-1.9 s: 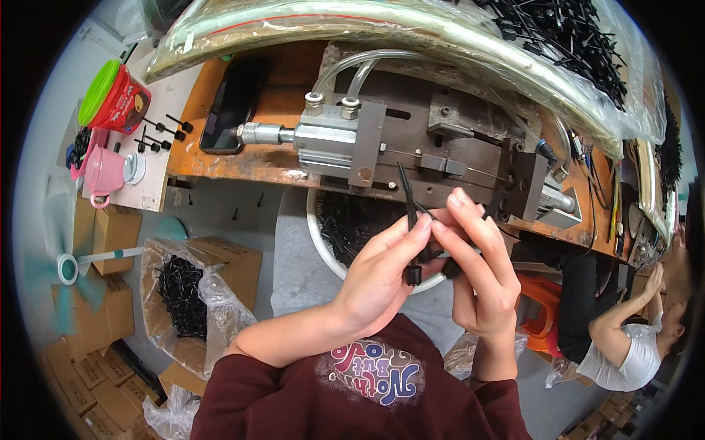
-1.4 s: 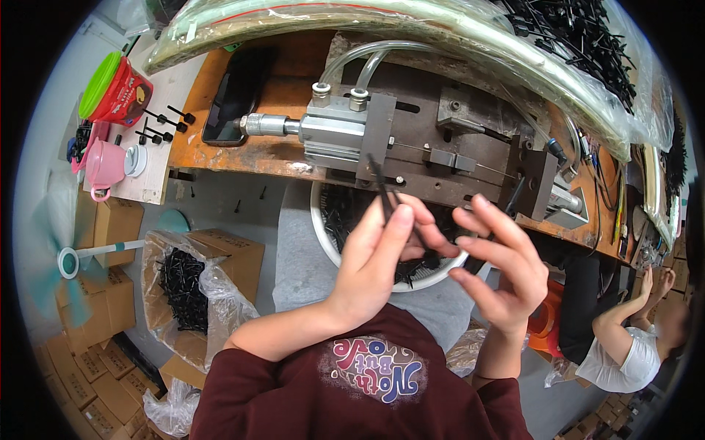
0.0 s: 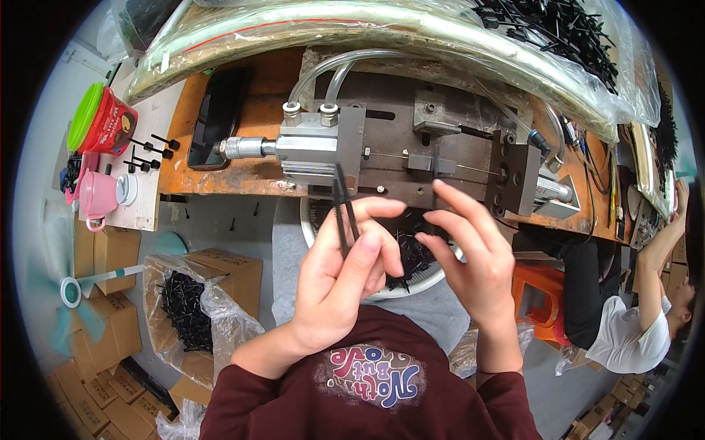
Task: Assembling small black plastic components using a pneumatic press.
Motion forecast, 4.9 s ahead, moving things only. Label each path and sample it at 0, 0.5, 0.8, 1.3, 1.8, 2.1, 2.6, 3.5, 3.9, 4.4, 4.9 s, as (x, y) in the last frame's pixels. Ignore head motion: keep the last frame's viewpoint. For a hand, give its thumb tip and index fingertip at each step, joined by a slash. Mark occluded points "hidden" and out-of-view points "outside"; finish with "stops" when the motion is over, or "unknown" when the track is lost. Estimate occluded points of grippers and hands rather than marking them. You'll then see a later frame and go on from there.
first bunch of black plastic stems: (345, 214) (336, 208) (384, 217) hidden hidden hidden hidden hidden hidden hidden hidden
black plastic stem: (435, 181) (431, 157) (426, 191) hidden hidden hidden hidden hidden hidden hidden hidden
black plastic stem: hidden hidden hidden (430, 157) (430, 174) hidden hidden hidden hidden hidden hidden
black plastic stem: hidden hidden hidden (378, 231) (424, 259) (426, 271) (431, 271) (441, 281) (441, 281) (437, 282) (436, 274)
left hand: (369, 235)/(393, 204) (344, 217)/(379, 221) (385, 234)/(417, 228) (387, 279)/(384, 189) (391, 318)/(410, 299) (392, 329)/(408, 304) (393, 323)/(409, 304) (406, 338)/(416, 318) (404, 337)/(414, 319) (403, 337)/(413, 315) (399, 322)/(411, 305)
right hand: (425, 234)/(436, 215) (427, 221)/(429, 201) (403, 282)/(399, 260) (427, 220)/(431, 203) (456, 219)/(428, 209) (453, 223)/(426, 222) (454, 225)/(446, 230) (475, 225)/(455, 233) (481, 225)/(458, 235) (466, 239)/(448, 239) (433, 263)/(435, 253)

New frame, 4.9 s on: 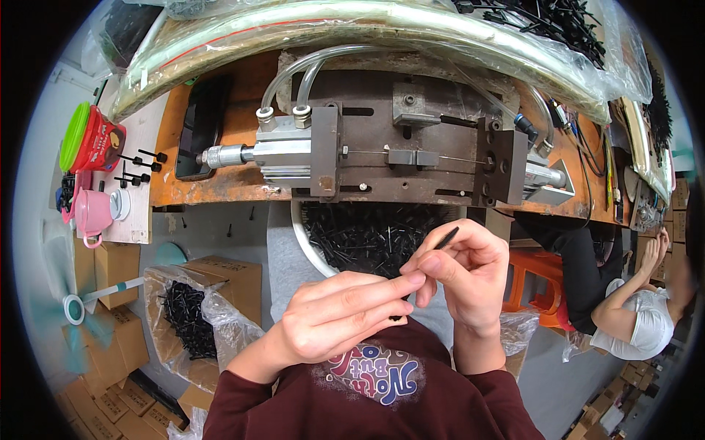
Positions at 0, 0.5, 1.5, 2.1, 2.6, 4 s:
black plastic stem: (425, 269) (428, 262) (413, 152) hidden hidden hidden
second bunch of black plastic stems: hidden hidden hidden outside outside (431, 266)
left hand: (392, 320)/(402, 303) (395, 313)/(405, 289) (407, 219)/(413, 201) (402, 303)/(403, 285) (408, 327)/(425, 267) (346, 282)/(351, 239)
right hand: (421, 259)/(423, 248) (436, 237)/(438, 217) (447, 248)/(459, 222) (474, 9)/outside (450, 0)/outside (423, 279)/(408, 269)

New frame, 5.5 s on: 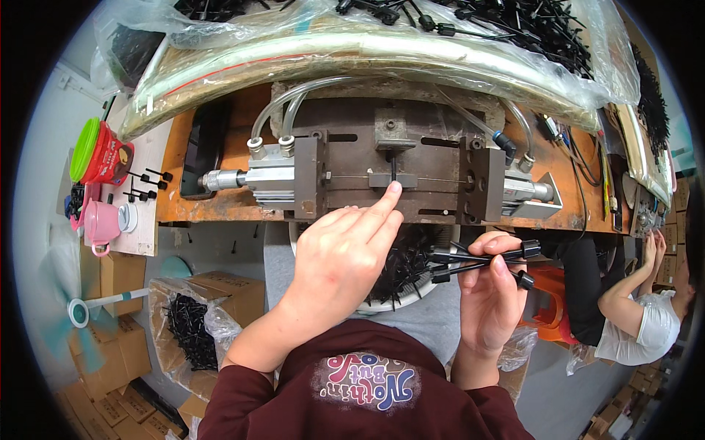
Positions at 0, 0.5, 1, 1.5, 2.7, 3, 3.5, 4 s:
second bunch of black plastic stems: (485, 262) (462, 261) (467, 244) (442, 262) (465, 274) (486, 256) (506, 239) (487, 274)
left hand: (381, 238)/(390, 218) (374, 238)/(382, 219) (392, 291)/(421, 280) (396, 319)/(416, 288) (399, 246)/(393, 226) (409, 270)/(421, 223) (387, 258)/(384, 234) (392, 240)/(391, 220)
right hand: (497, 262)/(488, 247) (464, 258)/(461, 244) (450, 251)/(441, 239) (443, 250)/(431, 249) (479, 262)/(465, 258) (506, 244)/(496, 239) (499, 239)/(500, 221) (449, 257)/(470, 246)

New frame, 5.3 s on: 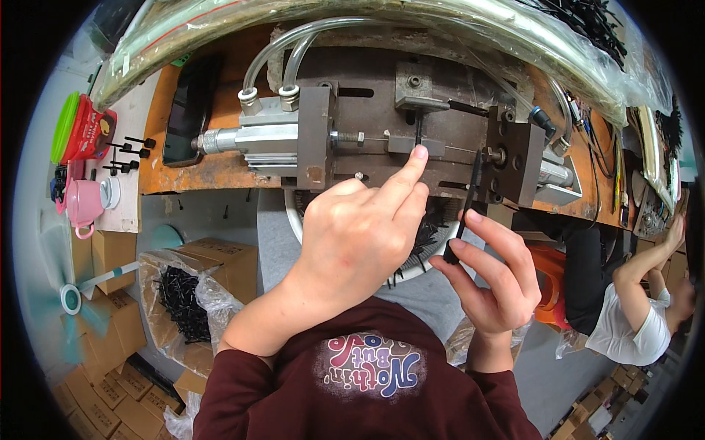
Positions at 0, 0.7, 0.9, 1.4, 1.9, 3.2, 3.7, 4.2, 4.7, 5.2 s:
black plastic stem: (467, 207) (416, 135) (418, 135) (415, 143) hidden hidden hidden hidden hidden hidden
third bunch of black plastic stems: hidden hidden hidden hidden hidden outside outside hidden (464, 259) (528, 241)
black plastic stem: hidden hidden hidden hidden hidden hidden hidden hidden (413, 158) (421, 140)
left hand: (412, 212)/(414, 193) outside outside unknown
right hand: (436, 258)/(458, 239) (407, 208)/(416, 193) (407, 207)/(417, 193) (400, 224)/(412, 210) (369, 282)/(372, 264) outside outside outside (454, 219)/(451, 178) (471, 264)/(534, 185)

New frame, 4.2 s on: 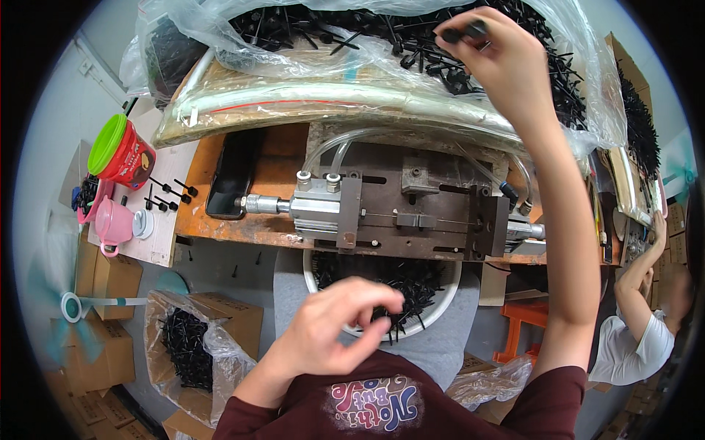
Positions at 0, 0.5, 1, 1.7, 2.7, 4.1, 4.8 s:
third bunch of black plastic stems: (465, 34) (446, 288) (484, 268) (430, 244) (409, 227) hidden hidden
fourth bunch of black plastic stems: hidden hidden hidden hidden hidden (423, 77) (516, 142)
left hand: (381, 321)/(394, 300) (406, 289)/(411, 265) (409, 272)/(415, 255) (396, 300)/(406, 281) (394, 347)/(395, 327) (397, 354)/(394, 331) (388, 276)/(393, 237)
right hand: (456, 44)/(446, 34) (441, 270)/(437, 239) (454, 297)/(495, 237) (426, 284)/(431, 268) (446, 186)/(454, 167) (447, 78)/(427, 59) (482, 131)/(480, 108)

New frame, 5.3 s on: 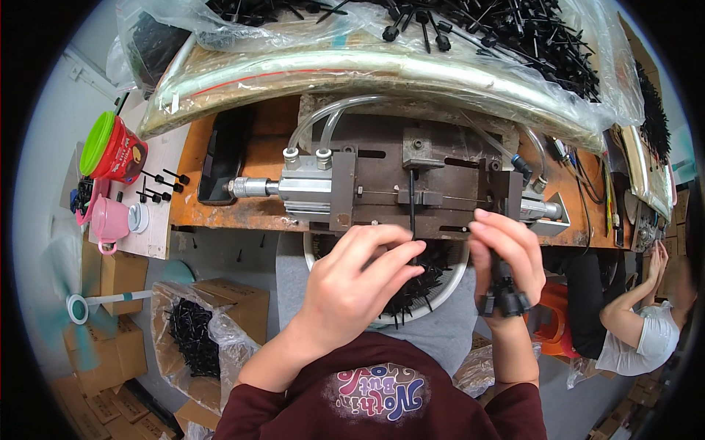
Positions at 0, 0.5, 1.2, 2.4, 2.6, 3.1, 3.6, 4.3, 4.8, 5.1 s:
fourth bunch of black plastic stems: (502, 286) (516, 288) (487, 298) (447, 317) (435, 328) (461, 331) (469, 321) (463, 318) (454, 320) (449, 321)
black plastic stem: (412, 203) (421, 190) hidden hidden hidden hidden hidden hidden hidden hidden
black plastic stem: hidden hidden hidden hidden hidden (391, 254) (415, 258) (419, 262) (412, 259) (407, 260)
left hand: (408, 272)/(415, 244) (416, 256)/(418, 236) (417, 278)/(426, 251) (389, 327)/(403, 285) (393, 327)/(397, 294) (376, 304)/(385, 282) (400, 308)/(412, 287) (404, 309)/(416, 289) (399, 308)/(411, 287) (394, 307)/(405, 287)
right hand: (468, 238)/(477, 223) (474, 263)/(500, 257) (469, 258)/(479, 236) (444, 304)/(459, 276) (432, 313)/(446, 288) (449, 310)/(471, 296) (460, 300)/(477, 282) (454, 303)/(471, 283) (446, 306)/(461, 282) (440, 306)/(456, 283)

